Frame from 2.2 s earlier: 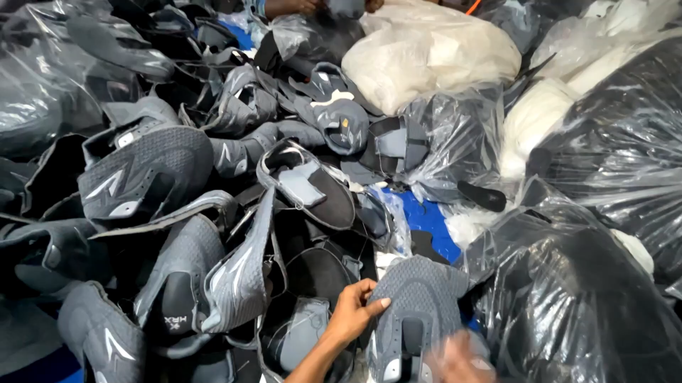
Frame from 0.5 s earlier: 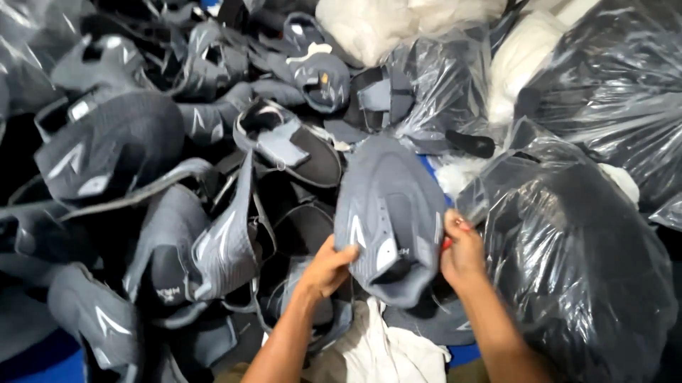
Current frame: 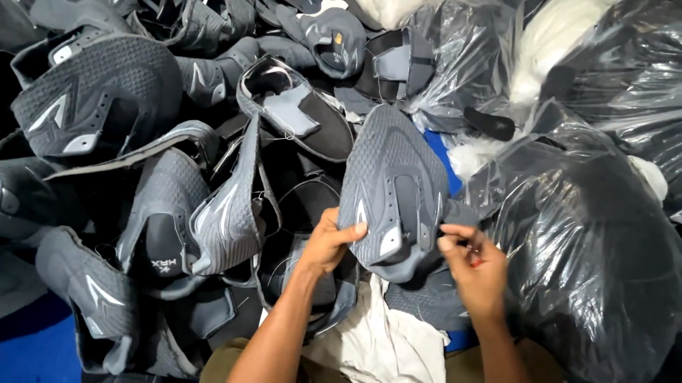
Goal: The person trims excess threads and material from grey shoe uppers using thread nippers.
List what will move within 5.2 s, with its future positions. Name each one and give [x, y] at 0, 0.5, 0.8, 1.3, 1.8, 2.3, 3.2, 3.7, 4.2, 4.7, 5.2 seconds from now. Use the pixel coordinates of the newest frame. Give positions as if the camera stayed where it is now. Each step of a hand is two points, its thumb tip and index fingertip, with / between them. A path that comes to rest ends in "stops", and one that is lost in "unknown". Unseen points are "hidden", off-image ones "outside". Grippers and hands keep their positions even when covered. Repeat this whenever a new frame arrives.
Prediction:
grey knit shoe upper: [394, 194] [396, 199] [399, 203] [406, 212] [400, 225] [392, 207] [387, 206] [385, 204] [390, 215] [388, 211] [390, 221]
red-handled thread nippers: [472, 255] [443, 242] [453, 241] [456, 216] [439, 229] [434, 226] [425, 220] [423, 214] [424, 221] [429, 220] [412, 219]
left hand: [363, 229]/[371, 220] [363, 235]/[372, 225] [363, 234]/[375, 222] [372, 247]/[383, 235] [385, 255]/[386, 230] [372, 228]/[372, 224] [362, 221]/[366, 213] [358, 224]/[366, 214] [366, 231]/[372, 218] [365, 227]/[371, 214] [374, 233]/[380, 220]
right hand: [445, 240]/[445, 228] [430, 242]/[440, 222] [440, 233]/[455, 223] [430, 212]/[439, 208] [422, 223]/[427, 228] [485, 251]/[479, 230] [409, 220]/[425, 207] [407, 214]/[421, 203] [411, 221]/[421, 210] [422, 226]/[430, 213] [394, 222]/[413, 207]

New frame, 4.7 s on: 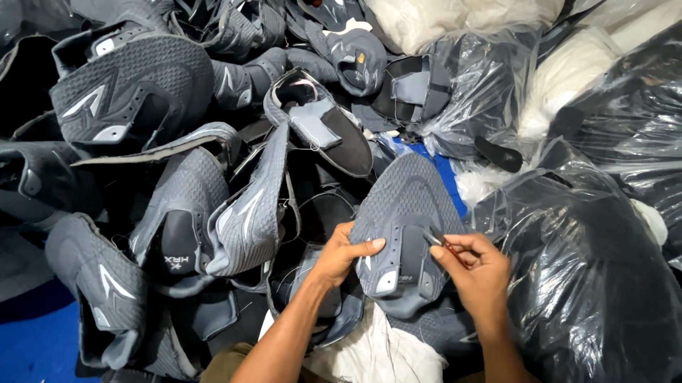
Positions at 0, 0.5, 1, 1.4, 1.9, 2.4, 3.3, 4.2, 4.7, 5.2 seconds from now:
grey knit shoe upper: [405, 232] [406, 242] [405, 248] [407, 255] [411, 247] [408, 240] [421, 252] [420, 233] [397, 212] [398, 213]
red-handled thread nippers: [444, 245] [432, 242] [447, 218] [438, 230] [461, 252] [470, 249] [493, 231] [528, 224] [454, 263] [447, 254]
left hand: [381, 245]/[387, 232] [389, 252]/[395, 240] [389, 257]/[398, 244] [391, 264]/[399, 253] [387, 266]/[396, 253] [381, 259]/[388, 250] [379, 267]/[389, 251] [374, 245]/[383, 231] [365, 226]/[371, 211] [366, 226]/[372, 210]
right hand: [437, 249]/[445, 238] [414, 244]/[434, 230] [434, 213]/[457, 198] [414, 228]/[428, 216] [432, 251]/[449, 233] [439, 253]/[456, 227] [449, 230]/[475, 195] [492, 212]/[497, 205] [443, 270]/[456, 249] [432, 255]/[446, 241]

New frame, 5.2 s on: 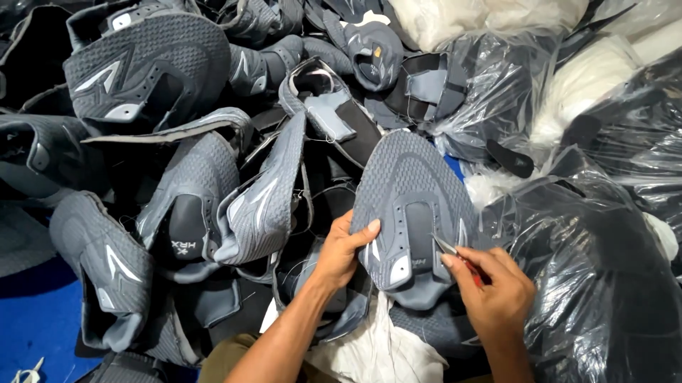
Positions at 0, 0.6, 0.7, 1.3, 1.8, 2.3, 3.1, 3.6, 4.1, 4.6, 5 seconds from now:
grey knit shoe upper: [411, 215] [408, 209] [409, 209] [427, 217] [411, 206] [400, 202] [399, 205] [399, 206] [395, 208] [390, 215] [390, 221]
red-handled thread nippers: [460, 260] [433, 265] [436, 267] [507, 267] [485, 245] [447, 236] [425, 224] [416, 215] [415, 212] [418, 216] [406, 231]
left hand: [378, 225]/[384, 209] [376, 224]/[383, 211] [376, 224]/[383, 212] [375, 232]/[383, 214] [376, 229]/[380, 215] [374, 228]/[376, 207] [378, 232]/[378, 204] [382, 235]/[378, 199] [374, 229]/[363, 196] [375, 229]/[378, 219] [388, 240]/[383, 236]
right hand: [445, 260]/[460, 247] [416, 262]/[432, 252] [417, 262]/[433, 252] [476, 267]/[491, 263] [477, 236]/[469, 214] [435, 238]/[448, 219] [402, 218]/[408, 215] [396, 220]/[401, 203] [395, 213]/[397, 213] [397, 220]/[399, 221] [389, 231]/[392, 233]

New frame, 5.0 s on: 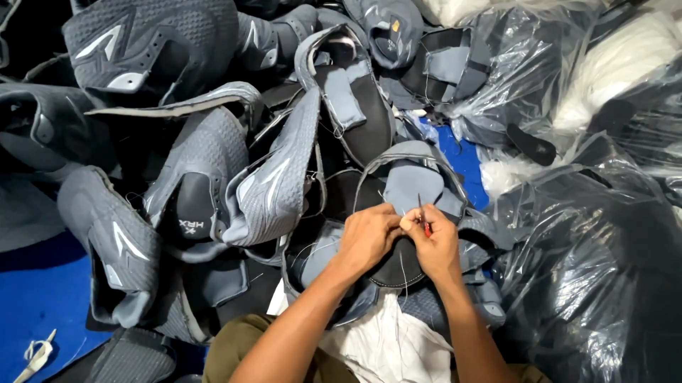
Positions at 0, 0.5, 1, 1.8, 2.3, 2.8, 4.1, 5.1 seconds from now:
grey knit shoe upper: [408, 211] [409, 215] [407, 213] [409, 215] [407, 214] [410, 219] [499, 214] [446, 214]
red-handled thread nippers: [424, 221] [444, 240] [426, 239] [415, 234] [412, 233] [457, 276] [606, 290] [499, 237]
left hand: [404, 230]/[400, 226] [402, 220]/[398, 222] [405, 219]/[399, 221] [394, 207]/[391, 208] [390, 205]/[389, 209] [379, 191]/[384, 199] [410, 231]/[422, 212] [417, 244]/[421, 213]
right hand: [406, 220]/[409, 223] [433, 243]/[444, 228] [415, 242]/[437, 235] [403, 235]/[427, 232] [400, 235]/[425, 232] [429, 264]/[446, 265] [552, 258]/[577, 255] [476, 222]/[484, 219]

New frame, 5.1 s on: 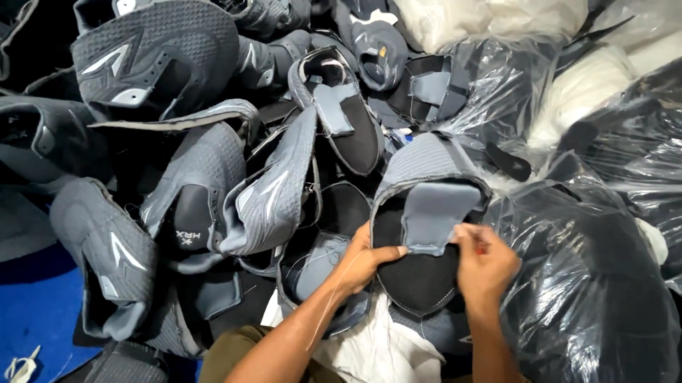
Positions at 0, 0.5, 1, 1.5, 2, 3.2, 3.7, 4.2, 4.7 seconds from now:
grey knit shoe upper: [428, 223] [423, 217] [481, 234] [466, 235] [431, 234] [497, 233] [421, 234] [410, 240] [421, 241]
red-handled thread nippers: [478, 245] [518, 287] [542, 279] [523, 280] [499, 272] [578, 314] [466, 302] [441, 300] hidden
left hand: [402, 252]/[405, 222] [398, 245]/[402, 220] [386, 229]/[389, 219] [390, 230]/[399, 214] [403, 248]/[412, 237] [388, 227]/[393, 236] [423, 275]/[426, 223] [408, 251]/[420, 231] [419, 269]/[433, 245]
right hand: [457, 231]/[464, 228] [490, 277]/[500, 264] [508, 263]/[510, 255] [497, 267]/[497, 257] [482, 265]/[478, 260] [537, 290]/[548, 291] [442, 279]/[449, 264] [411, 293]/[421, 267] [437, 250]/[438, 247]

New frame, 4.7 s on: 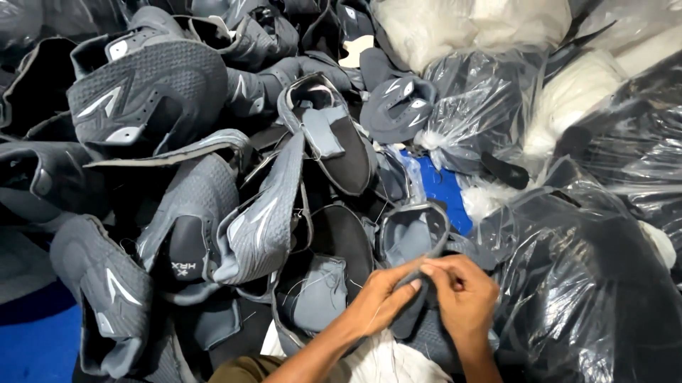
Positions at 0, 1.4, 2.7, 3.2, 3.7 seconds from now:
grey knit shoe upper: [413, 255] [425, 259] hidden [458, 307] [484, 329]
red-handled thread nippers: hidden [485, 313] hidden [482, 334] hidden
grey shoe upper with black lining showing: [322, 282] [322, 282] [326, 284] [347, 303] [347, 303]
left hand: [413, 285]/[426, 258] [388, 268]/[399, 233] [382, 307]/[384, 298] [455, 336]/[445, 306] [496, 359]/[495, 349]
right hand: [430, 264]/[431, 260] [487, 297]/[473, 305] unknown

